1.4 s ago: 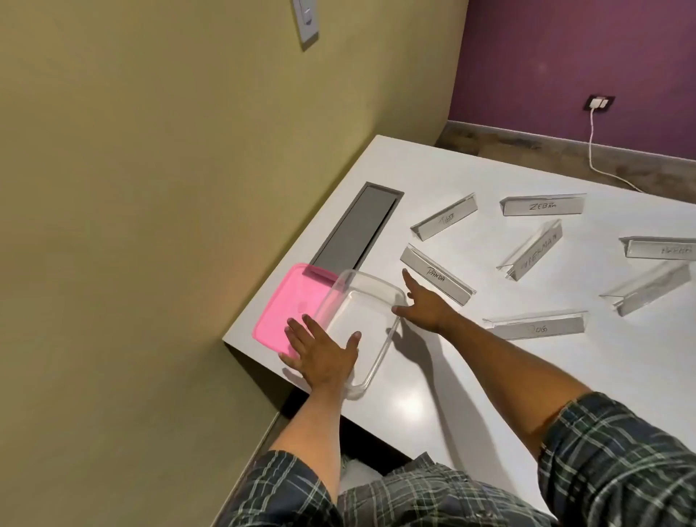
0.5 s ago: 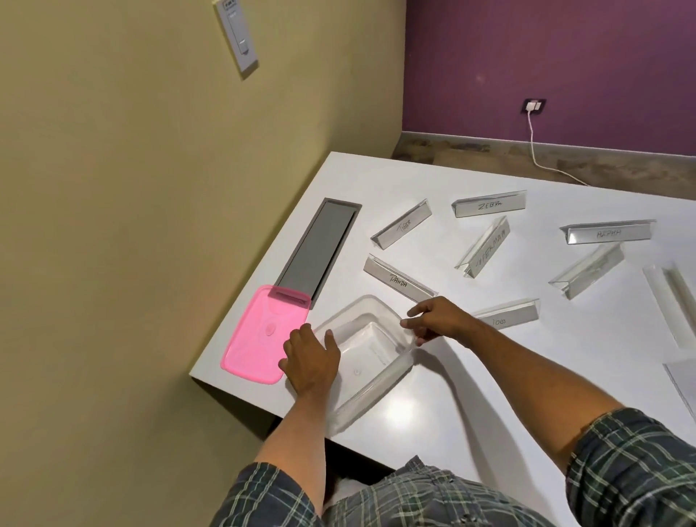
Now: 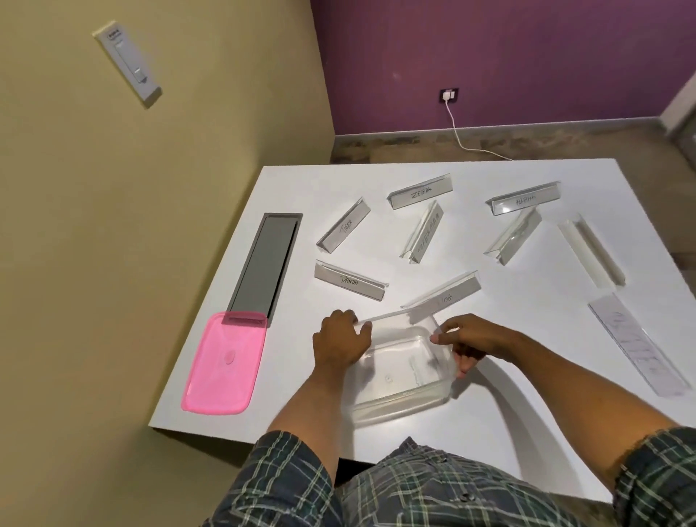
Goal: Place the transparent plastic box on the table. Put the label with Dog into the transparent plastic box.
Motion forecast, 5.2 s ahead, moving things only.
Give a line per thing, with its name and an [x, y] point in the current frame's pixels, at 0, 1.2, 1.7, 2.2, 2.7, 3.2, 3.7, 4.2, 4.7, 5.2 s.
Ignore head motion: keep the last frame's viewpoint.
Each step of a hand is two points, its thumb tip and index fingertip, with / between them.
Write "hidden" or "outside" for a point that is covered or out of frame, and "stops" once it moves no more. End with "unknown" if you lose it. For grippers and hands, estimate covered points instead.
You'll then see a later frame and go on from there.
transparent plastic box: [399, 367] [446, 373] stops
label holder marked Dog: [444, 298] [444, 298] [444, 298] [442, 295] [437, 300] [437, 289] [451, 328] [439, 353] [436, 365] [432, 361]
left hand: [367, 323]/[357, 326] [416, 308]/[404, 315] [402, 308]/[390, 310] [406, 305]/[406, 304] [395, 302]/[397, 296] [386, 284]/[392, 284] [394, 326]/[392, 327] [392, 339]/[395, 339] [396, 343]/[397, 339] [402, 354]/[400, 347]
right hand: [432, 342]/[444, 344] [495, 317]/[510, 332] [472, 292]/[489, 274] [464, 294]/[479, 267] [477, 300]/[478, 279] [475, 308]/[476, 271] [496, 345]/[495, 312] [485, 373]/[481, 342] [482, 386]/[473, 354] [481, 357]/[466, 344]

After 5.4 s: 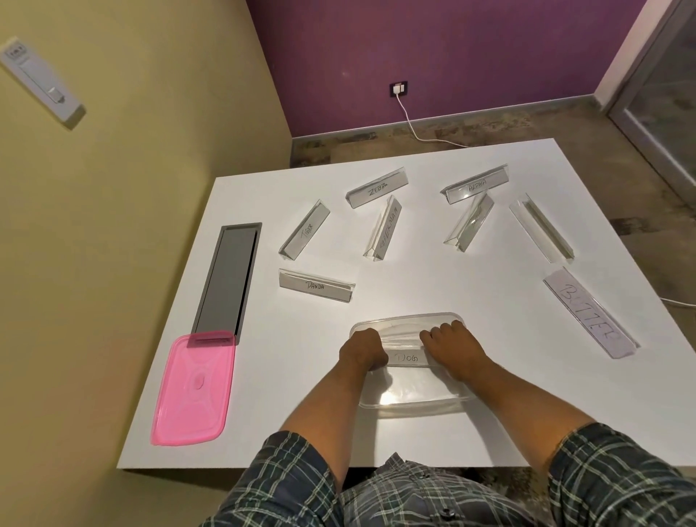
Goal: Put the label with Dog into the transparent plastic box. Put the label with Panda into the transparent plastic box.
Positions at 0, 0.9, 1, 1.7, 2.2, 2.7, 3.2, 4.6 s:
label holder marked Panda: [316, 286] [316, 286] [316, 286] [316, 286] [313, 282] [315, 285] [342, 284] [411, 369]
left hand: [376, 355]/[372, 347] [386, 348]/[377, 336] [388, 346]/[378, 336] [310, 268]/[306, 269] [291, 283]/[276, 264] [280, 287]/[278, 283] [297, 286]/[298, 276] [358, 353]/[365, 352]
right hand: [456, 356]/[444, 345] [464, 364]/[447, 346] [464, 362]/[447, 344] [374, 281]/[378, 272] [339, 298]/[353, 287] [343, 295]/[349, 274] [383, 297]/[379, 272] [458, 373]/[443, 351]

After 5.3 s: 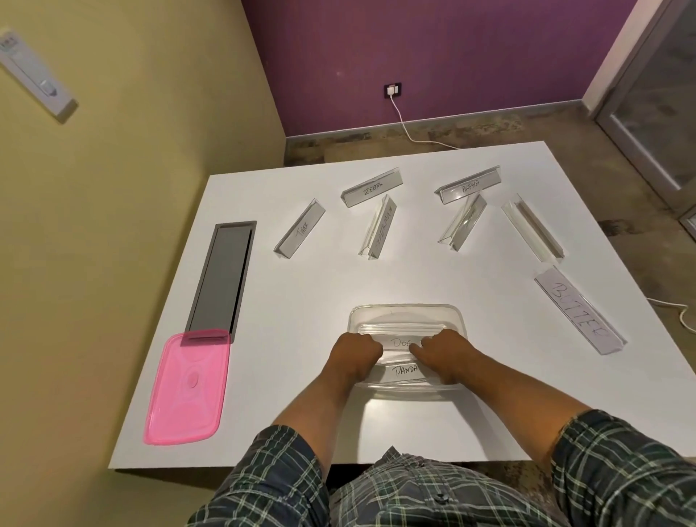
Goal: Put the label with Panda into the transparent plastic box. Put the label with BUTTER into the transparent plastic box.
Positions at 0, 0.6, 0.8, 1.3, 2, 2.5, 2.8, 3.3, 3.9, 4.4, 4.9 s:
label holder marked BUTTER: [580, 310] [580, 310] [580, 310] [580, 310] [572, 315] [569, 316] [555, 320] [480, 291] [413, 326] [414, 357] [407, 364]
left hand: [355, 355]/[361, 355] [372, 365]/[370, 360] [398, 349]/[384, 351] [464, 304]/[454, 297] [563, 290]/[548, 263] [558, 287]/[555, 265] [529, 270]/[526, 266] [433, 270]/[435, 267] [355, 317]/[357, 317] [367, 354]/[367, 349] [363, 350]/[368, 345]
right hand: [439, 360]/[420, 342] [439, 359]/[433, 355] [424, 354]/[428, 344] [533, 315]/[532, 315] [615, 352]/[646, 340] [618, 341]/[624, 331] [607, 342]/[612, 333] [524, 316]/[531, 287] [460, 346]/[456, 314] [457, 366]/[456, 340] [448, 357]/[441, 341]

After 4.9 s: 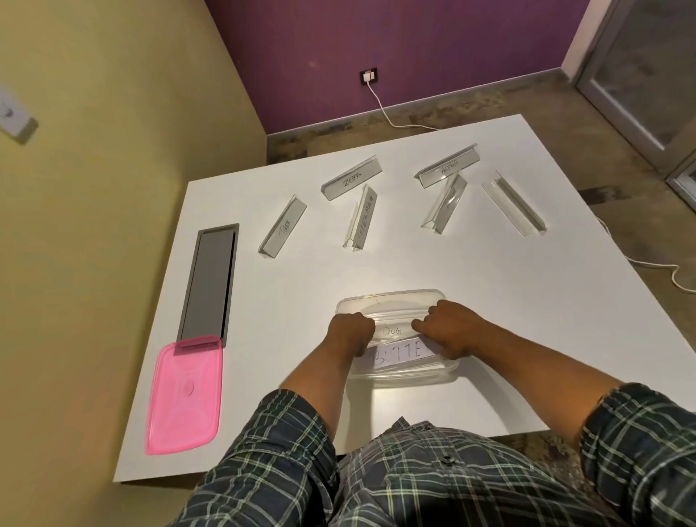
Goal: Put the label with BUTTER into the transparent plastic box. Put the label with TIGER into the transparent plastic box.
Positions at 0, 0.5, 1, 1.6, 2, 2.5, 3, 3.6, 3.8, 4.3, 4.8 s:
label holder marked TIGER: [283, 227] [283, 227] [283, 227] [283, 227] [283, 227] [281, 226] [285, 234] [304, 253] [326, 260] [387, 288] [393, 323]
left hand: [351, 342]/[356, 337] [355, 348]/[358, 340] [366, 334]/[356, 337] [279, 282]/[284, 277] [265, 257]/[255, 252] [268, 247]/[250, 236] [265, 250]/[261, 247] [269, 275]/[272, 266] [280, 280]/[286, 268] [336, 294]/[342, 286] [341, 320]/[342, 314]
right hand: [436, 341]/[427, 326] [434, 340]/[425, 333] [408, 343]/[402, 329] [343, 255]/[342, 243] [310, 234]/[310, 212] [290, 214]/[302, 186] [295, 219]/[295, 196] [339, 242]/[329, 220] [362, 262]/[356, 233] [426, 304]/[429, 278] [432, 333]/[435, 308]

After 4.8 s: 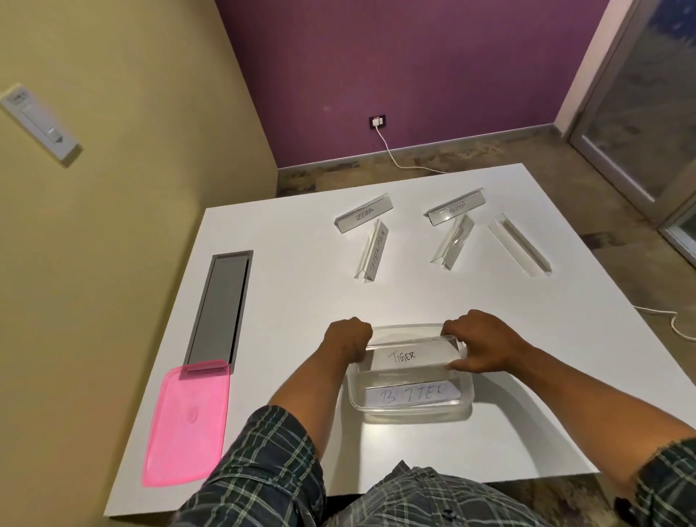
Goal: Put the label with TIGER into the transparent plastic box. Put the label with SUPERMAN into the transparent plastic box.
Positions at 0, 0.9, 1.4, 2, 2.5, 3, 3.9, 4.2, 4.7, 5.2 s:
label holder marked SUPERMAN: [372, 251] [372, 251] [372, 251] [372, 251] [372, 251] [372, 251] [375, 255] [374, 266] [380, 293] [403, 333]
left hand: [356, 351]/[356, 344] [351, 364]/[355, 357] [350, 365]/[357, 354] [357, 365]/[359, 362] [361, 299]/[350, 317] [367, 277]/[360, 280] [359, 270]/[361, 279] [343, 273]/[347, 280] [335, 300]/[340, 303] [347, 340]/[350, 336]
right hand: [448, 367]/[450, 342] [454, 352]/[442, 348] [452, 347]/[438, 346] [446, 343]/[440, 348] [404, 309]/[416, 311] [399, 249]/[404, 235] [388, 239]/[386, 220] [402, 255]/[397, 236] [427, 295]/[423, 272] [448, 340]/[446, 314]

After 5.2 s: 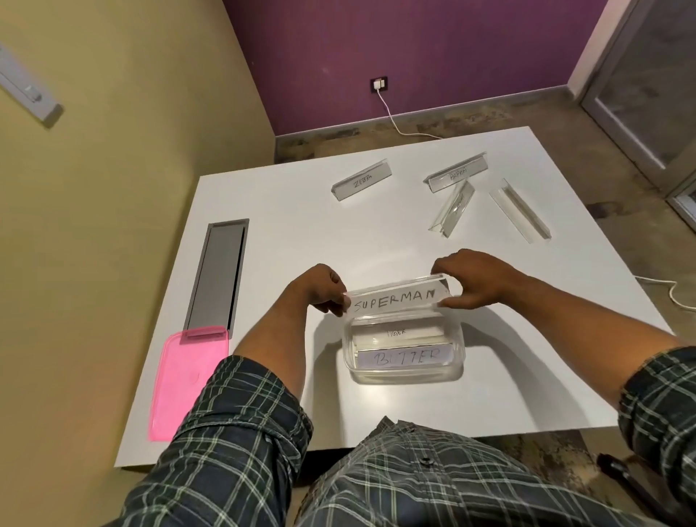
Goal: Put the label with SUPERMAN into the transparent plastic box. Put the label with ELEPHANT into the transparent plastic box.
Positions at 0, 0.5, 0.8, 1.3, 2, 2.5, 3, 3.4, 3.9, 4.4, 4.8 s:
label holder marked SUPERMAN: [397, 298] [408, 337] [407, 348] [405, 354] [405, 359] [408, 360] [408, 360] [408, 360] hidden hidden hidden
left hand: [340, 304]/[343, 300] [357, 341]/[355, 336] [356, 343]/[360, 338] [356, 339]/[363, 333] [360, 340]/[366, 335] [383, 328]/[378, 337] [418, 260]/[413, 267] [445, 239]/[437, 232] [454, 235]/[442, 214] [446, 229]/[441, 216] [451, 228]/[437, 221]
right hand: [441, 303]/[440, 278] [455, 341]/[449, 316] [453, 353]/[449, 328] [440, 343]/[437, 328] [449, 348]/[441, 339] [428, 335]/[439, 329] [478, 246]/[476, 229] [481, 220]/[489, 197] [474, 191]/[482, 172] [468, 196]/[470, 171] [465, 194]/[465, 166]

